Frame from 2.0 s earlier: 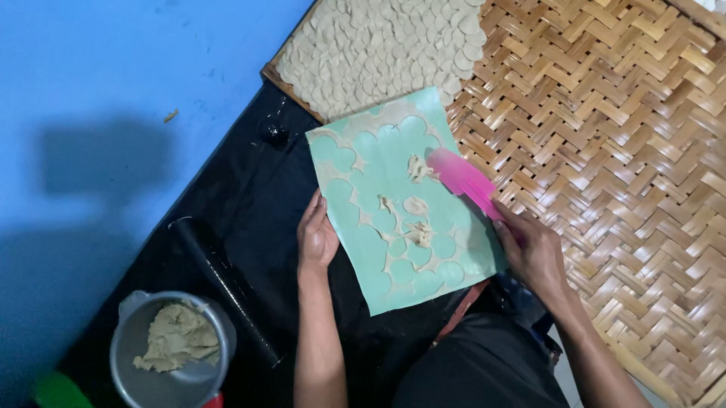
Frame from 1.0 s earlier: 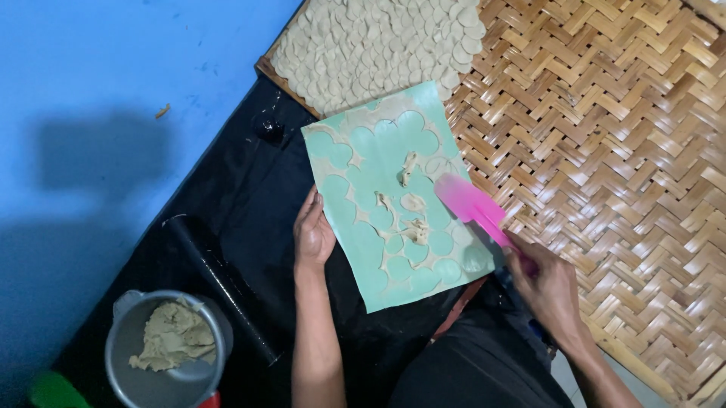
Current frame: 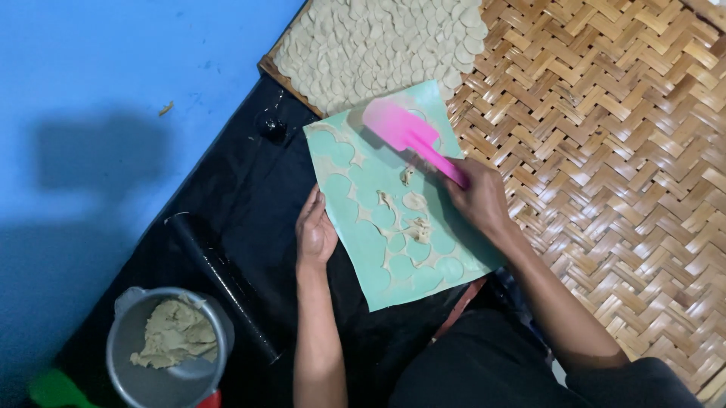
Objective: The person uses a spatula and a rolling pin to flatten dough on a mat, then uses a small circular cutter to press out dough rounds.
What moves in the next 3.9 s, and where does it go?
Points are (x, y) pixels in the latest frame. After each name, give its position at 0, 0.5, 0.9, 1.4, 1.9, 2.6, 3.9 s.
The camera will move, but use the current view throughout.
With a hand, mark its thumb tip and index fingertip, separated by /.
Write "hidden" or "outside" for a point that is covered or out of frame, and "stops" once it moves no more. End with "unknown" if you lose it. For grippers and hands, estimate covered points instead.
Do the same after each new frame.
pink spatula: (417, 142) (402, 141) (441, 115) (450, 109) (465, 57) outside outside
small dough round: hidden hidden (443, 163) (454, 158) (459, 118) (484, 17) hidden
right hand: (450, 177)/(449, 163) (438, 181)/(436, 167) (454, 157)/(462, 152) (459, 158)/(462, 152) (470, 115)/(470, 110) (495, 4)/outside outside

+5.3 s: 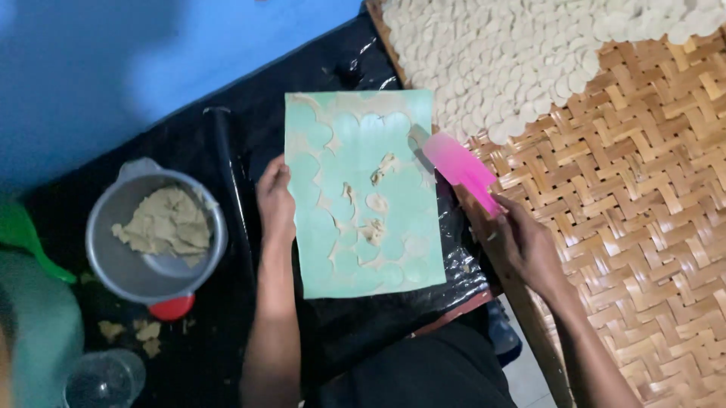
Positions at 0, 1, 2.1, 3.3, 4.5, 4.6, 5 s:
pink spatula: (473, 182) (426, 263) (384, 277) (446, 171) (396, 150) (387, 177) (383, 138)
light green mat: (364, 194) (343, 175) (355, 176) (365, 189) (356, 222) stops
left hand: (285, 167)/(294, 156) (323, 293)/(279, 265) (318, 300)/(299, 260) (314, 274)/(315, 256) (314, 298)/(295, 275) (314, 296)/(295, 274) (311, 293)/(295, 272)
right hand: (500, 220)/(498, 195) (456, 304)/(447, 272) (451, 280)/(402, 267) (473, 196)/(468, 189) (431, 176)/(418, 154) (448, 198)/(404, 172) (414, 154)/(396, 135)

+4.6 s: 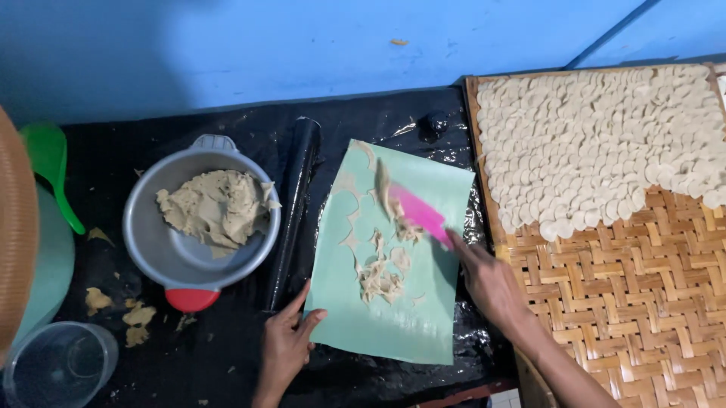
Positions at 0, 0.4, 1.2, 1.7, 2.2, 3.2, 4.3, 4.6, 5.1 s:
pink spatula: (432, 224) (449, 189) (454, 239) (463, 253) (447, 305) (447, 301) (478, 284) (455, 311) (424, 310)
light green mat: (389, 254) (383, 255) (374, 242) (380, 222) (377, 221) (405, 231) (420, 235) stops
lump of dough scraps: (380, 279) (380, 279) (378, 258) (377, 265) (377, 266) (387, 265) (394, 267) (393, 267) (383, 267)
left hand: (324, 313)/(310, 283) (324, 308)/(311, 281) (310, 297)/(306, 279) (331, 297)/(307, 267) (331, 298)/(308, 267) (350, 299)/(317, 271) (354, 310)/(323, 275) stops
right hand: (482, 266)/(451, 226) (471, 215)/(462, 192) (497, 270)/(476, 239) (499, 291)/(487, 263) (473, 355)/(472, 330) (457, 345)/(463, 320) (498, 328)/(501, 304) (480, 354)/(483, 333) (470, 374)/(449, 326)

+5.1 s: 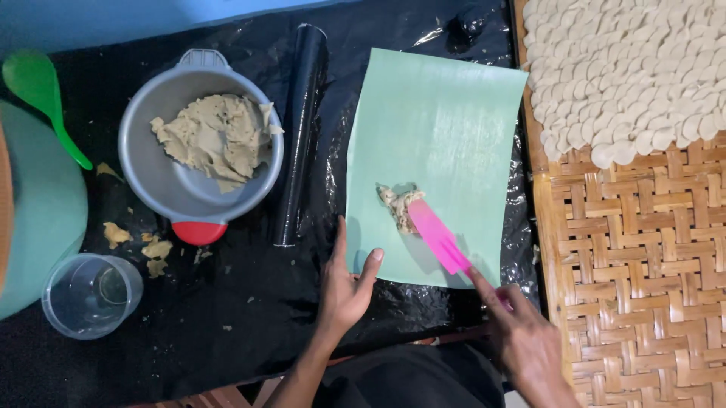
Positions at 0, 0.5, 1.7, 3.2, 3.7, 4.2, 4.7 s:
pink spatula: (449, 254) (474, 250) (539, 175) (516, 126) stops
black rolling pin: (299, 136) (299, 136) (305, 136) (400, 222) (404, 193) (405, 187) (409, 195)
left hand: (377, 252)/(343, 218) (380, 251)/(343, 217) (335, 222)/(300, 196) (355, 243)/(358, 200) (389, 169)/(365, 125) (390, 194)/(373, 162) (378, 217)/(370, 152)
right hand: (496, 318)/(476, 270) (516, 299)/(503, 259) (554, 221)/(561, 189) (432, 222)/(432, 185) (436, 156)/(446, 117) (454, 128)/(459, 107) (446, 176)/(457, 154)

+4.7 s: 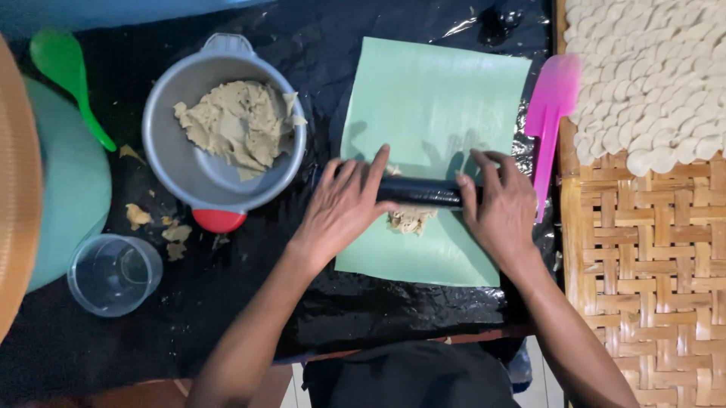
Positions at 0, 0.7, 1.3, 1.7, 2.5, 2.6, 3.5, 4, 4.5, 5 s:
black rolling pin: (422, 193) (396, 111) (418, 179) (421, 189) (418, 234) (416, 237) (411, 254) (413, 210) stops
lump of dough scraps: (410, 215) (398, 212) (417, 194) stops
left hand: (389, 213)/(384, 146) (360, 184)/(331, 153) (365, 217)/(355, 174) (389, 204)/(388, 158) (391, 248)/(391, 211) (391, 257)/(391, 220) (389, 267)/(375, 223) (378, 219)/(380, 182) (389, 218)/(365, 169) (377, 226)/(375, 186)
right hand: (463, 175)/(475, 153) (389, 185)/(381, 167) (461, 213)/(458, 193) (450, 187)/(458, 148) (461, 219)/(475, 184) (458, 224)/(472, 187) (447, 262)/(477, 217) (443, 229)/(466, 183) (450, 203)/(476, 162) (450, 220)/(470, 179)

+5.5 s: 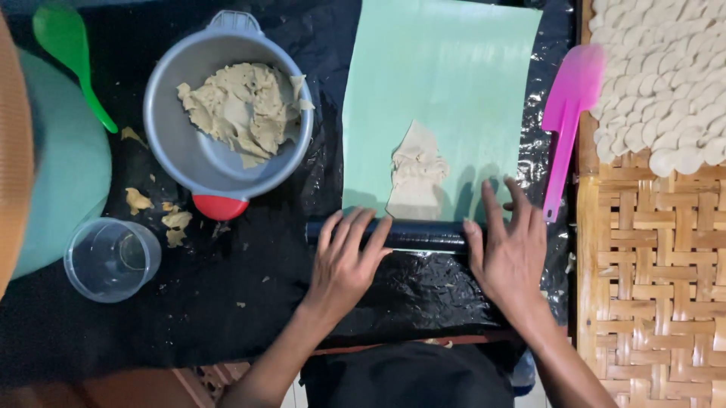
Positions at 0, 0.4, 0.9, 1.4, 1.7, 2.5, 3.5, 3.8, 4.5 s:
black rolling pin: (422, 236) (422, 230) (423, 228) (429, 233) (433, 206) (437, 232) (436, 214) (429, 214) (427, 190)
left hand: (388, 249)/(386, 217) (392, 244)/(389, 204) (393, 263)/(377, 214) (390, 251)/(389, 216) (413, 205)/(388, 151) (398, 256)/(394, 218) (397, 237)/(401, 200) (401, 231)/(388, 184) (400, 185)/(380, 136)
right hand: (468, 221)/(489, 183) (468, 214)/(489, 175) (456, 239)/(489, 200) (460, 248)/(486, 202) (468, 190)/(486, 148) (456, 276)/(470, 240) (487, 227)/(499, 188) (474, 217)/(486, 174) (476, 177)/(496, 131)

